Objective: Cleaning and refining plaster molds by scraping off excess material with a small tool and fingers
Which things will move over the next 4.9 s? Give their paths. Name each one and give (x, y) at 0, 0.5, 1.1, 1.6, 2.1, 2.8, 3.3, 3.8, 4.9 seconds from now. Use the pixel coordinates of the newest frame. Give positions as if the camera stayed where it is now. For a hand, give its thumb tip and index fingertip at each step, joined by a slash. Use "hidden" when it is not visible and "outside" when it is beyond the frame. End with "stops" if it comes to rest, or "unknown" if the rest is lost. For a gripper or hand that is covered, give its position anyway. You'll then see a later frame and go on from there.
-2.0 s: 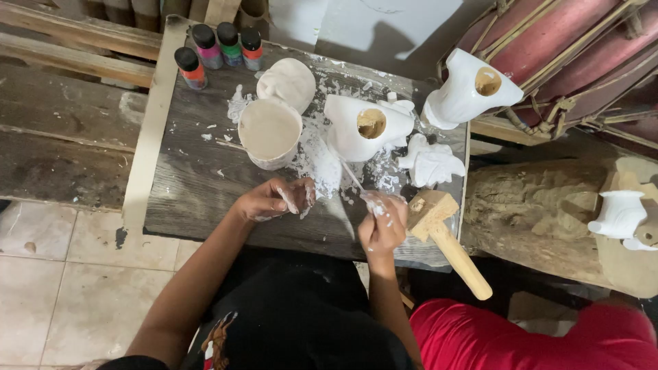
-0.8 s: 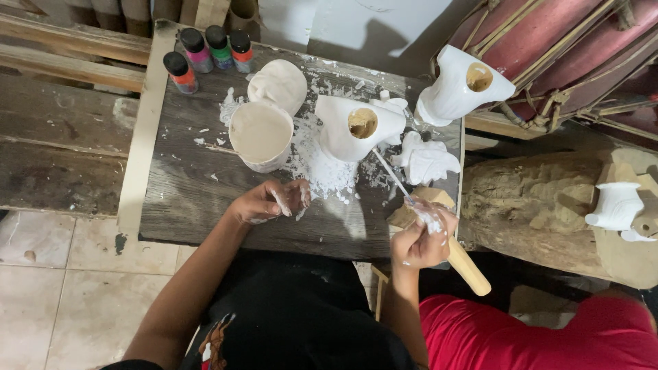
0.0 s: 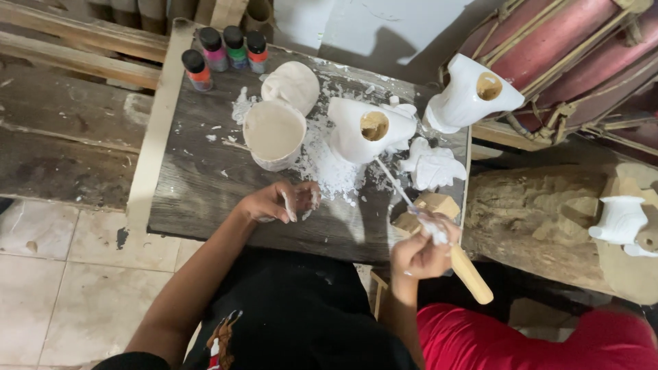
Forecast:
thin plaster-coated sculpting tool: (405, 196) (286, 133) (313, 126) (418, 161) (422, 173) (413, 180) (412, 180) (407, 183) (418, 176)
left hand: (288, 223)/(293, 218) (290, 229)/(297, 218) (289, 219)/(304, 221) (287, 216)/(296, 218) (287, 215)/(296, 218) (288, 213)/(298, 217) (292, 216)/(304, 218) (295, 214)/(305, 217) (291, 210)/(297, 214)
right hand: (426, 228)/(423, 223) (283, 138)/(284, 135) (343, 128)/(337, 134) (473, 175)/(464, 169) (467, 191)/(459, 188) (453, 197)/(446, 195) (455, 198)/(446, 198) (437, 197)/(431, 199) (456, 189)/(448, 191)

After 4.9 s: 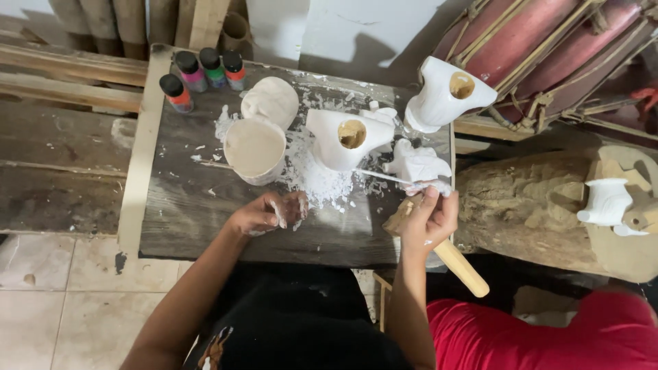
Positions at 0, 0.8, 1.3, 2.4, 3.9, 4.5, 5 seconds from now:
thin plaster-coated sculpting tool: (398, 180) (403, 176) (406, 174) (424, 169) (430, 164) (438, 160) (429, 160)
left hand: (277, 224)/(285, 227) (280, 219)/(286, 226) (280, 208)/(286, 223) (277, 211)/(286, 218) (276, 215)/(281, 224) (279, 212)/(286, 219) (289, 212)/(304, 211)
right hand: (436, 189)/(429, 192) (439, 182)/(427, 185) (449, 181)/(434, 186) (462, 185)/(449, 186) (459, 180)/(446, 180) (472, 170)/(456, 172) (457, 169)/(443, 174)

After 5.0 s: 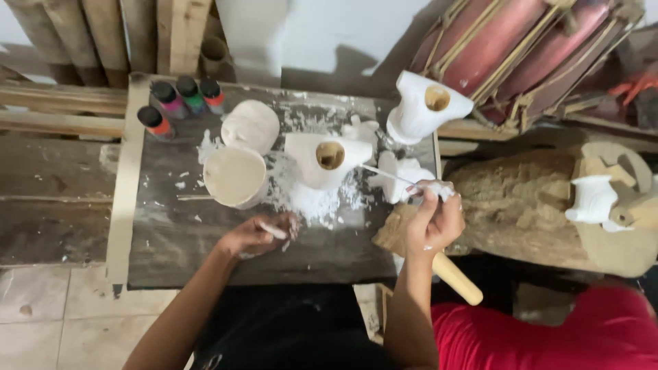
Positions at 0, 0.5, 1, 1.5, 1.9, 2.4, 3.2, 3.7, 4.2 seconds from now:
thin plaster-coated sculpting tool: (404, 181) (372, 200) (353, 178) (348, 179) (338, 183) (334, 175) (322, 186) (315, 179) (304, 180)
left hand: (273, 239)/(288, 237) (266, 252)/(270, 247) (264, 249)/(271, 248) (268, 237)/(283, 239) (266, 241)/(278, 245) (264, 230)/(278, 238) (263, 236)/(280, 245) (262, 236)/(279, 242) (264, 239)/(277, 240)
right hand: (431, 189)/(420, 193) (401, 206)/(392, 212) (384, 184)/(374, 188) (372, 179)/(364, 184) (358, 187)/(355, 192) (352, 176)/(346, 178) (344, 186)/(333, 187) (340, 180)/(324, 181) (320, 181)/(310, 186)

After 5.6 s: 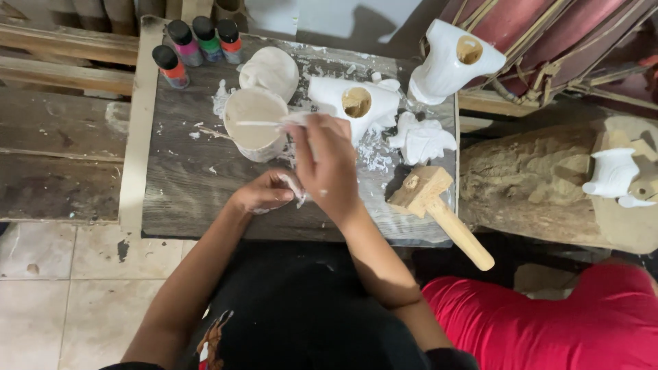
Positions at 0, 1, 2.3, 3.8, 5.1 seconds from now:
thin plaster-coated sculpting tool: (276, 123) (405, 146) (376, 165) (351, 171) (380, 160)
left hand: (297, 195)/(306, 193) (292, 186)/(299, 192) (288, 183)/(293, 190) stops
right hand: (292, 131)/(286, 130) (444, 159)/(435, 160) (400, 183)/(394, 181) (364, 192)/(356, 188) (396, 171)/(386, 170)

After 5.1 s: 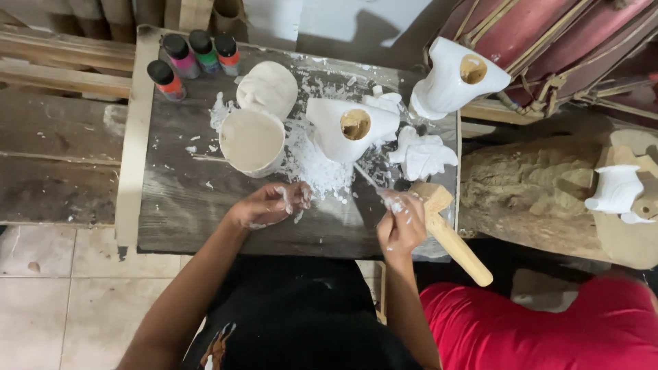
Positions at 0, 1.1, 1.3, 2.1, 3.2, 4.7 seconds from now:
thin plaster-coated sculpting tool: (375, 186) (386, 183) (392, 167) (414, 108) (387, 122) (372, 138)
right hand: (391, 199)/(381, 197) (402, 199)/(391, 192) (413, 182)/(402, 178) (436, 111)/(424, 123) (410, 139)/(401, 138) (396, 158)/(387, 156)

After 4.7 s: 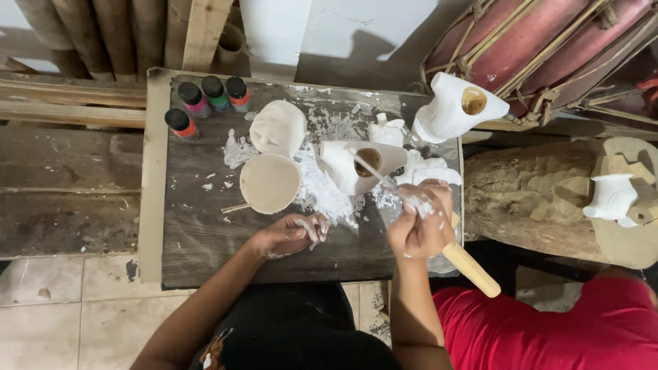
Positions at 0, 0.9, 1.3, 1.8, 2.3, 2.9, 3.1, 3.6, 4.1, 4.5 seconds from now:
thin plaster-coated sculpting tool: (387, 181) (383, 172) (391, 203) (381, 178) (381, 193) (381, 220) (387, 227) (388, 223) (353, 227) (312, 206)
left hand: (303, 233)/(314, 240) (299, 224)/(314, 224) (302, 223)/(313, 226) (303, 226)/(314, 227) (304, 234)/(316, 237) (304, 231)/(313, 235) (306, 231)/(313, 234) (305, 228)/(309, 233) (308, 232)/(312, 234) (308, 232)/(315, 233)
right hand: (411, 200)/(401, 197) (399, 184)/(390, 181) (410, 208)/(396, 209) (411, 186)/(397, 188) (400, 202)/(389, 197) (399, 242)/(389, 235) (406, 250)/(397, 243) (419, 244)/(408, 239) (387, 246)/(376, 241) (342, 219)/(334, 212)

